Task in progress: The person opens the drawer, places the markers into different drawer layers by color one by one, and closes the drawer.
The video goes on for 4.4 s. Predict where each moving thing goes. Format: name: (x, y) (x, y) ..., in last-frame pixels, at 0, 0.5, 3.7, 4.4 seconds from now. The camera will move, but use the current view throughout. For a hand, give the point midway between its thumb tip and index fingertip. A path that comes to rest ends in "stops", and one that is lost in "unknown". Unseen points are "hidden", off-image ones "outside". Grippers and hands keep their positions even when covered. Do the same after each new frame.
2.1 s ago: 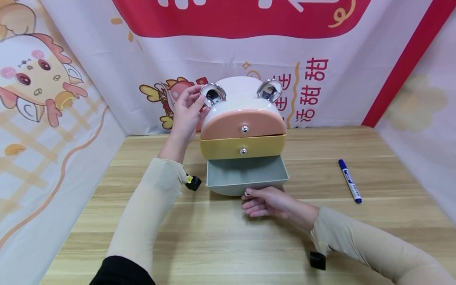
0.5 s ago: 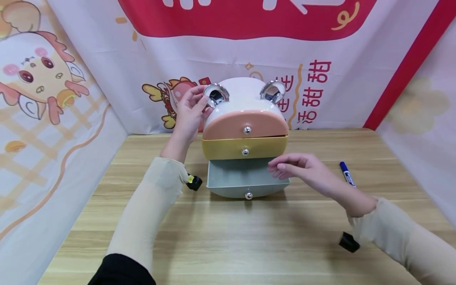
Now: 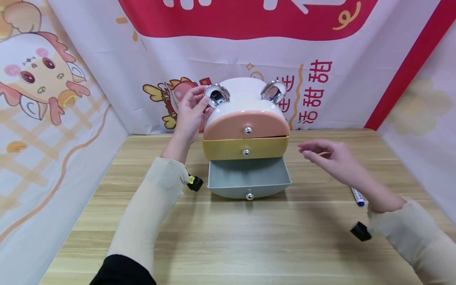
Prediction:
blue and white marker: (356, 191) (356, 191) (355, 176) (349, 169)
right hand: (297, 150) (319, 151) (346, 169) (333, 164)

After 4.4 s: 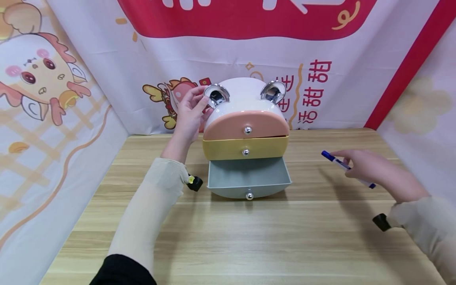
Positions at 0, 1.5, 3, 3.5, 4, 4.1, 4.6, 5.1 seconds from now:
blue and white marker: (348, 169) (310, 157) (249, 170) (246, 173) (243, 173) (243, 172) (243, 172) (247, 175)
right hand: (333, 164) (305, 160) (247, 170) (241, 171) (240, 173) (241, 174) stops

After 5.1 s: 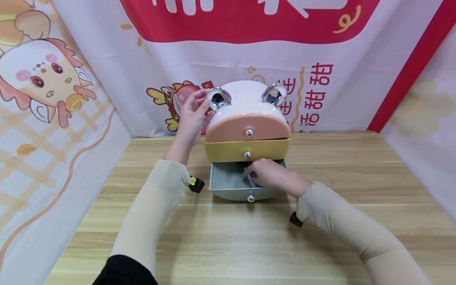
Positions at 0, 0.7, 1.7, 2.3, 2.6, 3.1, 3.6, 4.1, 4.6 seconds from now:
gray-green drawer with silver knob: (250, 181) (250, 181) (250, 181) (250, 181) (250, 181) (251, 180) (251, 179) (250, 173) (248, 170)
right hand: (243, 178) (246, 172) (256, 191) (254, 207) (249, 205) (247, 201) (248, 197) (247, 186) (245, 180)

